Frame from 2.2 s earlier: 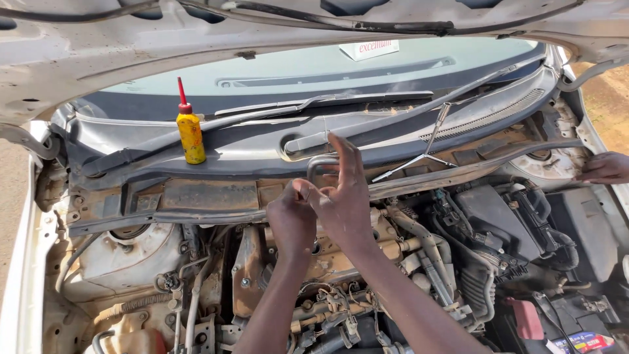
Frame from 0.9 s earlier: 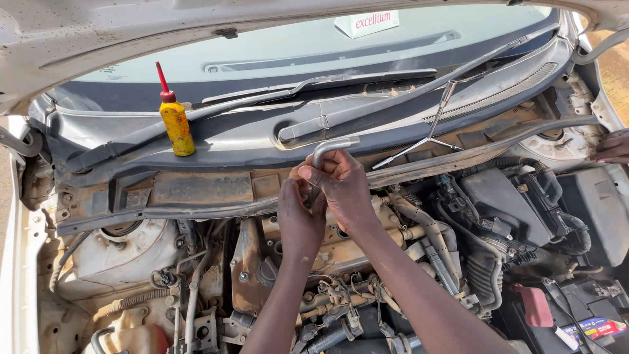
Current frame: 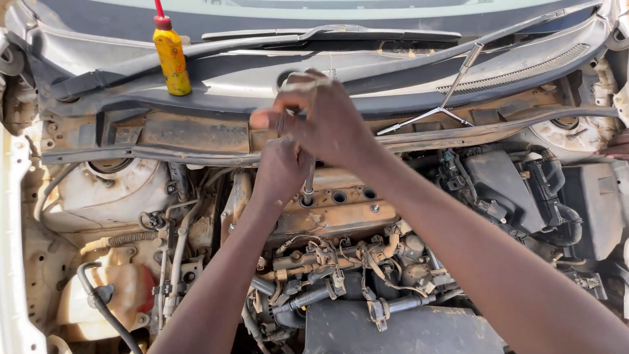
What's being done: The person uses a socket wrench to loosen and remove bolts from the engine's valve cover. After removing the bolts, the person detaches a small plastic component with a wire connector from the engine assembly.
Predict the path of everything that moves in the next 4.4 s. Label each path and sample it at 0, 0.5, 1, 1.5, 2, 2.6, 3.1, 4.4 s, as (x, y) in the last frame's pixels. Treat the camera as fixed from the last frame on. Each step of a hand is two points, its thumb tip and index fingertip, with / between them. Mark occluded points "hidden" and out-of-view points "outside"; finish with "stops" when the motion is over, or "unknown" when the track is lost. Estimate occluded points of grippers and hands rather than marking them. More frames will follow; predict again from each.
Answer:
L-shaped metal socket wrench: (309, 148) (307, 129) (323, 117) (320, 124) (315, 125) (304, 125) (310, 119) (393, 83)
left hand: (314, 143)/(313, 148) (332, 139)/(332, 146) (318, 143)/(320, 120) (326, 135)/(313, 134) (314, 138)/(320, 120) (317, 131)/(306, 126) (317, 137)/(324, 122) (402, 89)/(389, 81)
right hand: (267, 103)/(278, 109) (291, 96)/(286, 88) (312, 31)/(301, 57) (327, 82)/(318, 82) (299, 101)/(296, 78) (262, 110)/(274, 116) (268, 106)/(279, 115) outside

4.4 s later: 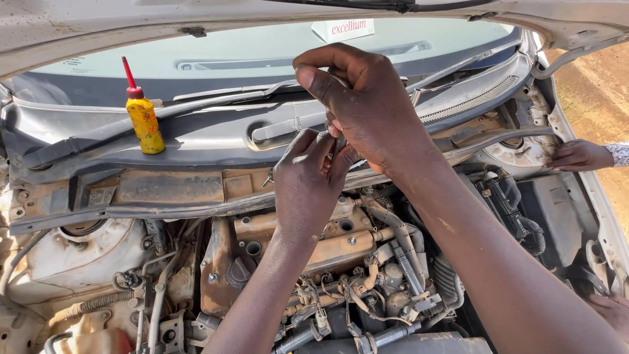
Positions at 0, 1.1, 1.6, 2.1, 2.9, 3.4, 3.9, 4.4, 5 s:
L-shaped metal socket wrench: (340, 143) (321, 181) (325, 176) (337, 165) (330, 171) (326, 191) (335, 195) (335, 180) (339, 199)
left hand: (351, 145)/(340, 137) (325, 184)/(323, 180) (327, 172)/(333, 153) (334, 171)/(341, 177) (330, 177)/(335, 166) (250, 230)/(239, 233) (248, 233)/(237, 228) (240, 238)/(240, 234) (238, 237)/(234, 232)
right hand: (304, 78)/(293, 64) (302, 158)/(333, 163) (318, 142)/(331, 159) (338, 132)/(349, 147) (309, 140)/(306, 139) (318, 164)/(301, 160) (302, 173)/(326, 194) (362, 118)/(334, 123) (345, 171)/(327, 178)

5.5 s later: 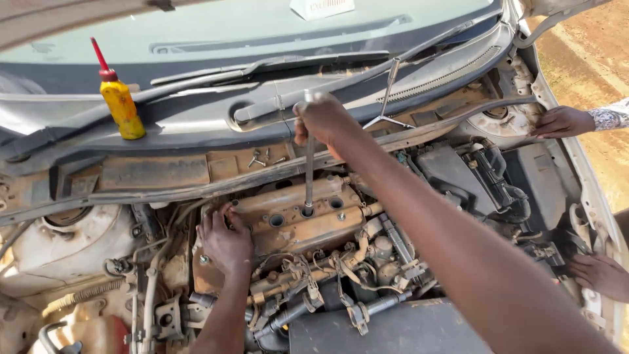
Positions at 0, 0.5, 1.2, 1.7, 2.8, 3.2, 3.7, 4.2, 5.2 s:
L-shaped metal socket wrench: (311, 152) (313, 166) (317, 175) (311, 159) (306, 154) (318, 143) (311, 161) (316, 151) (311, 158)
left hand: (230, 217)/(230, 211) (230, 221)/(225, 215) (233, 221)/(227, 215) (232, 215)/(228, 212) (326, 137)/(316, 135) (328, 143)/(319, 109) (332, 154)/(328, 126) (335, 158)/(326, 124) (321, 128)/(328, 143)
right hand: (309, 109)/(298, 109) (329, 120)/(331, 115) (315, 147)/(309, 156) (284, 133)/(279, 133) (323, 121)/(299, 120) (327, 90)/(313, 94) (301, 120)/(281, 122) (331, 96)/(314, 96) (280, 148)/(300, 148)

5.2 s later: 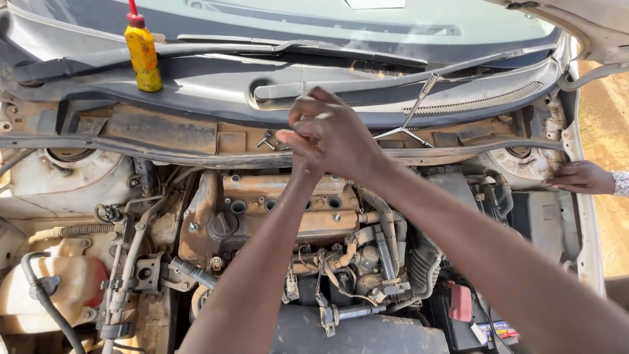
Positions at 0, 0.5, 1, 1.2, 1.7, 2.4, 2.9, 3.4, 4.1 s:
L-shaped metal socket wrench: (316, 152) (325, 137) (323, 141) (312, 135) (323, 134) (321, 142) (329, 134) (323, 144) (316, 143)
left hand: (334, 124)/(337, 140) (332, 128)/(330, 156) (329, 144)/(324, 156) (314, 155)/(307, 138) (321, 149)/(323, 145) (332, 149)/(334, 151) (333, 146)/(339, 144) (331, 147)/(334, 140) (323, 149)/(318, 140)
right hand: (287, 137)/(307, 141) (286, 96)/(287, 109) (362, 98)/(346, 92) (300, 69)/(283, 89) (352, 83)/(329, 88) (355, 123)/(344, 112) (304, 99)/(304, 106) (350, 117)/(344, 95) (339, 133)/(338, 123)

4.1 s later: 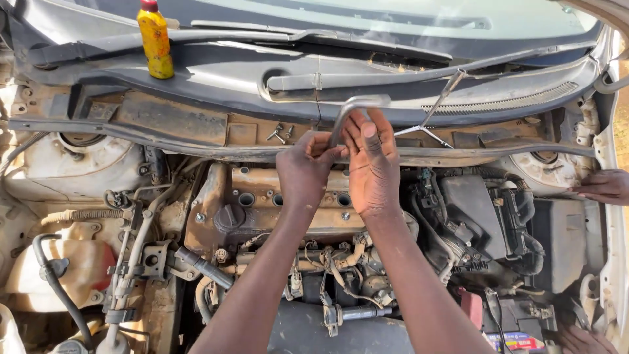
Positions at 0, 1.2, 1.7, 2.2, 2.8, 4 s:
L-shaped metal socket wrench: (334, 140) (342, 134) (341, 125) (340, 131) (338, 129) (345, 130)
left hand: (341, 146)/(337, 136) (354, 127)/(359, 105) (359, 122)/(360, 102) (353, 124)/(346, 97) (351, 122)/(342, 101) (352, 123)/(353, 108)
right hand: (360, 131)/(359, 120) (326, 152)/(327, 144) (328, 156)/(329, 146) (332, 151)/(331, 144) (329, 148)/(329, 139) (331, 146)/(327, 130)

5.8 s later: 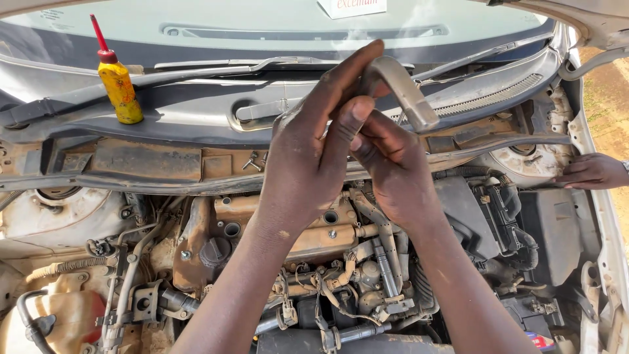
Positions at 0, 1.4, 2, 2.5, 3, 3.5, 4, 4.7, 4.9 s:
L-shaped metal socket wrench: (371, 98) (357, 159) (348, 160) (355, 172) (347, 177) (345, 187) (355, 178) (351, 178) (347, 189)
left hand: (359, 108)/(368, 54) (355, 149)/(359, 132) (341, 174)/(344, 161) (268, 220)/(273, 208) (200, 214)/(189, 218) (212, 214)/(205, 217) (217, 215)/(212, 215) stops
right hand: (345, 140)/(332, 120) (364, 166)/(359, 148) (405, 120)/(374, 120) (353, 137)/(356, 134) (351, 155)/(337, 151) (345, 152)/(340, 155) (338, 138)/(335, 139) (356, 118)/(341, 126) (353, 155)/(341, 157)

